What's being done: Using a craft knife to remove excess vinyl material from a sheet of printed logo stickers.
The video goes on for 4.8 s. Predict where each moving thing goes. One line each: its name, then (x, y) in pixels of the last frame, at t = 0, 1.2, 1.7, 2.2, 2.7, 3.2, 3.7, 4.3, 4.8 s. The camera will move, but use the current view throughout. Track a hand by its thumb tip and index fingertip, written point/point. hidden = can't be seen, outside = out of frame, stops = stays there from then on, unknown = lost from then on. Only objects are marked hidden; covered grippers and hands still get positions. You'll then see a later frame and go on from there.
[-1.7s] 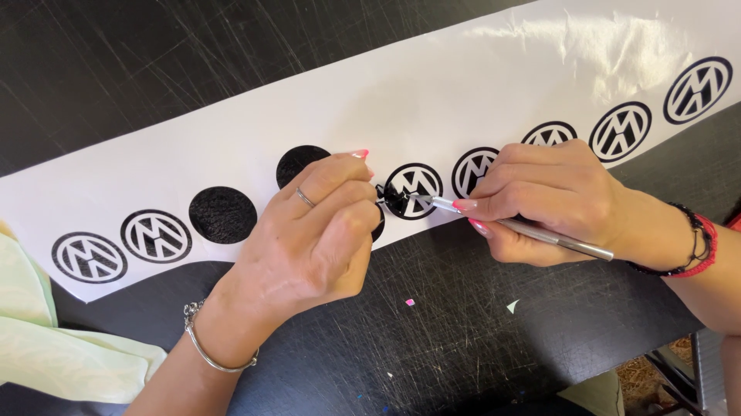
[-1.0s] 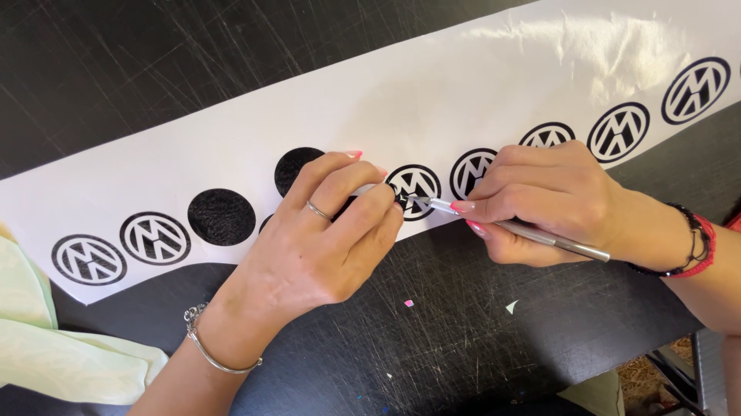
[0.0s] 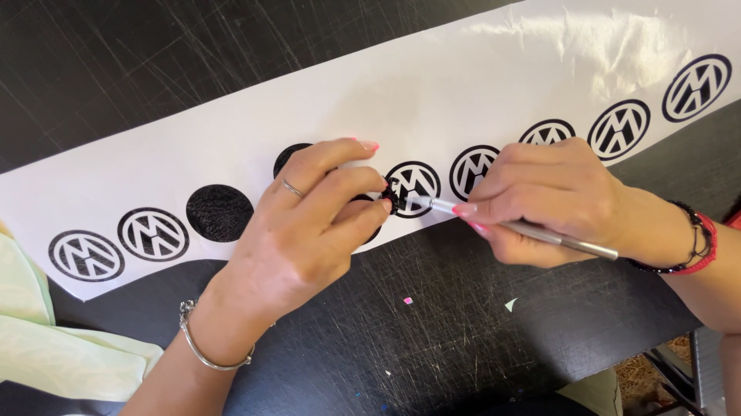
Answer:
silver craft knife: (514, 226) (499, 220) (498, 220) (495, 220) (504, 215) (591, 143) (510, 290) hidden hidden
black vinyl scrap: (391, 196) (391, 197) (390, 196) (378, 214) (365, 233) (393, 235) hidden hidden hidden
left hand: (373, 186)/(374, 209) (368, 181)/(374, 208) (373, 181)/(377, 205) (377, 210)/(371, 220) (362, 235)/(371, 238) (388, 262)/(393, 280) (421, 306)/(445, 312) (396, 244)/(381, 254) (303, 261)/(289, 189)
right hand: (469, 216)/(470, 218) (456, 214)/(450, 207) (456, 212)/(449, 204) (455, 206)/(452, 207) (457, 210)/(459, 208) (565, 133)/(550, 123) (437, 309)/(459, 284) outside unknown

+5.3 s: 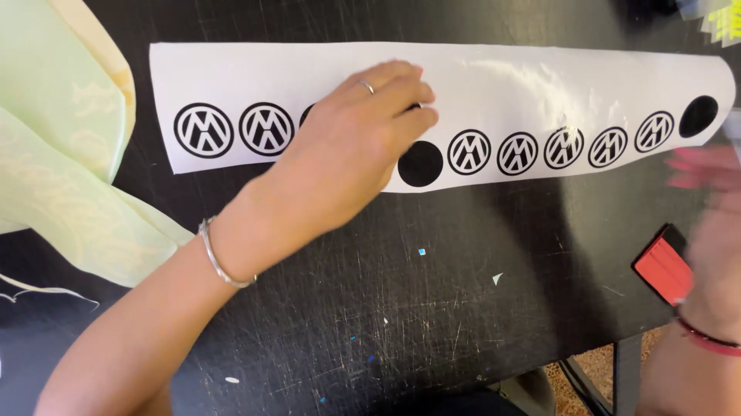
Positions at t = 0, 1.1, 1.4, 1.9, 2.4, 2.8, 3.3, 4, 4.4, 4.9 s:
silver craft knife: hidden (510, 186) (510, 185) (501, 197) (508, 197) (508, 198) (500, 205) (496, 210) stops
left hand: (389, 127)/(426, 120) (424, 166)/(422, 151) (428, 168)/(423, 146) (427, 160)/(441, 141) (430, 165)/(430, 143) (429, 171)/(425, 155) (425, 164)/(422, 146) (405, 167)/(418, 154) (407, 172)/(402, 177) (411, 170)/(400, 174)
right hand: outside/(686, 154) (468, 172)/(484, 176) (467, 172)/(475, 172) (461, 182)/(475, 183) (467, 184)/(483, 185) (465, 186)/(479, 187) (452, 197)/(466, 192) (452, 199)/(470, 196) (448, 203)/(459, 199) (450, 202)/(465, 200)

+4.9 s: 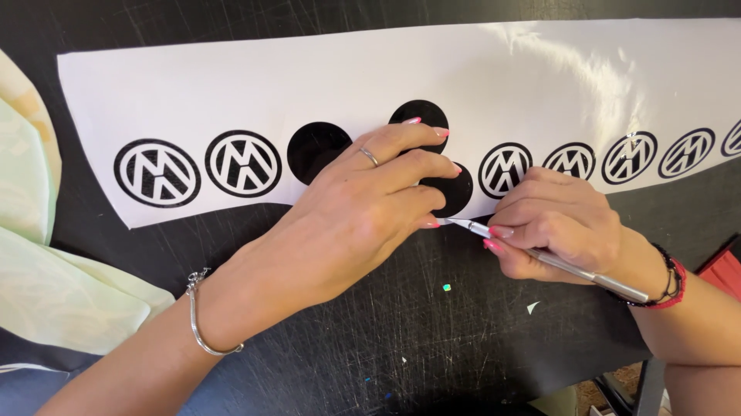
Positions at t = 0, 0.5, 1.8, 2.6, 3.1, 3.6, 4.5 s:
silver craft knife: (546, 258) (531, 261) (542, 260) (542, 261) (557, 257) (563, 255) (572, 250)
black vinyl scrap: hidden hidden (450, 198) (452, 201) (452, 199) (465, 198) (465, 196)
left hand: (443, 212)/(428, 216) (439, 208)/(424, 214) (446, 200)/(427, 208) (448, 197)/(432, 207) (446, 196)/(436, 200) (462, 201)/(449, 210) (457, 190)/(442, 204)
right hand: (486, 237)/(508, 238) (475, 240)/(499, 239) (487, 240)/(508, 236) (485, 238)/(510, 239) (503, 236)/(518, 234) (505, 228)/(529, 231) (508, 221)/(534, 229)

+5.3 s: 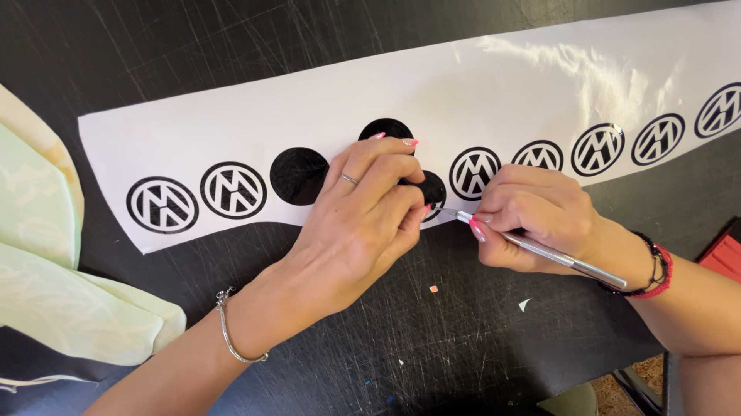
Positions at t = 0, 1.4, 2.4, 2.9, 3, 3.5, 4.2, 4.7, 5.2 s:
silver craft knife: (533, 246) (516, 242) (512, 243) (545, 224) (545, 223) (548, 227) (548, 227) (545, 230) (543, 231)
black vinyl scrap: (430, 200) (423, 197) (420, 188) stops
left hand: (425, 198)/(411, 209) (413, 194)/(401, 208) (404, 179)/(403, 186) (413, 185)/(405, 196) (415, 189)/(405, 196) (418, 192)/(408, 203) (417, 192)/(407, 202) (419, 192)/(406, 202) (419, 198)/(405, 207)
right hand: (475, 222)/(504, 228) (452, 228)/(476, 231) (450, 224)/(478, 232) (480, 200)/(503, 210) (481, 198)/(505, 209) (478, 203)/(506, 216) stops

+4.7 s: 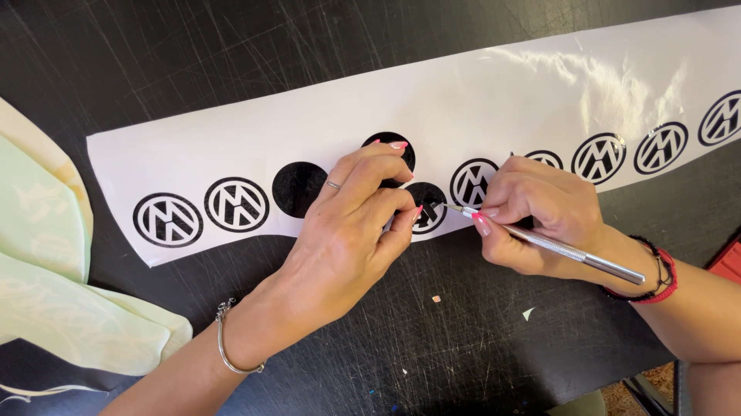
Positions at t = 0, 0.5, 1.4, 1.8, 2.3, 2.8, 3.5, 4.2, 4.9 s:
silver craft knife: (544, 242) (542, 242) (535, 239) (539, 239) (536, 237) (528, 238) (520, 233) (520, 234) (509, 237)
black vinyl scrap: (425, 201) (423, 200) (409, 200) (414, 206) (424, 197) (414, 196) (412, 194) (402, 193) (401, 199)
left hand: (416, 204)/(404, 215) (417, 210)/(403, 219) (385, 194)/(381, 213) (381, 195)/(376, 214) (416, 198)/(403, 209) (397, 188)/(392, 201) (401, 189)/(393, 183) (370, 193)/(397, 172) (361, 191)/(398, 171)
right hand: (476, 216)/(507, 227) (477, 213)/(509, 228) (471, 211)/(494, 223) (472, 215)/(492, 224) (473, 211)/(494, 220) (462, 219)/(479, 223) (460, 217)/(472, 219) (460, 218)/(472, 217) (466, 222)/(474, 221)

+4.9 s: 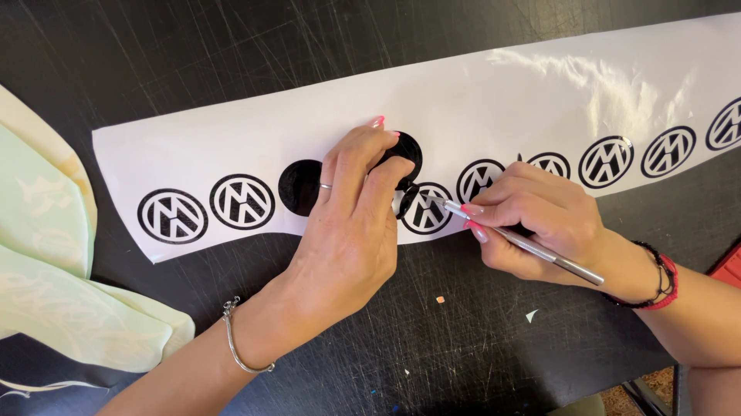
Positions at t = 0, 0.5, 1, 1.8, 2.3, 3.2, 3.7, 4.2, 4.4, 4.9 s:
silver craft knife: (515, 238) (504, 241) (503, 241) (503, 240) (510, 239) outside outside outside (679, 245) (593, 254)
black vinyl scrap: (408, 199) (407, 198) (406, 200) (430, 287) (449, 353) hidden hidden hidden hidden hidden
left hand: (367, 190)/(406, 170) (377, 183)/(406, 167) (377, 189)/(409, 170) (378, 197)/(402, 199) (445, 353)/(416, 196) (450, 269)/(427, 216) (392, 205)/(412, 196) (450, 250)/(420, 160) (446, 240)/(420, 160) (483, 234)/(499, 163)
right hand: (472, 222)/(481, 221) (461, 230)/(461, 220) (462, 226)/(461, 221) (465, 224)/(465, 226) (467, 222)/(471, 225) outside outside outside (637, 199)/(635, 183) (561, 219)/(575, 230)

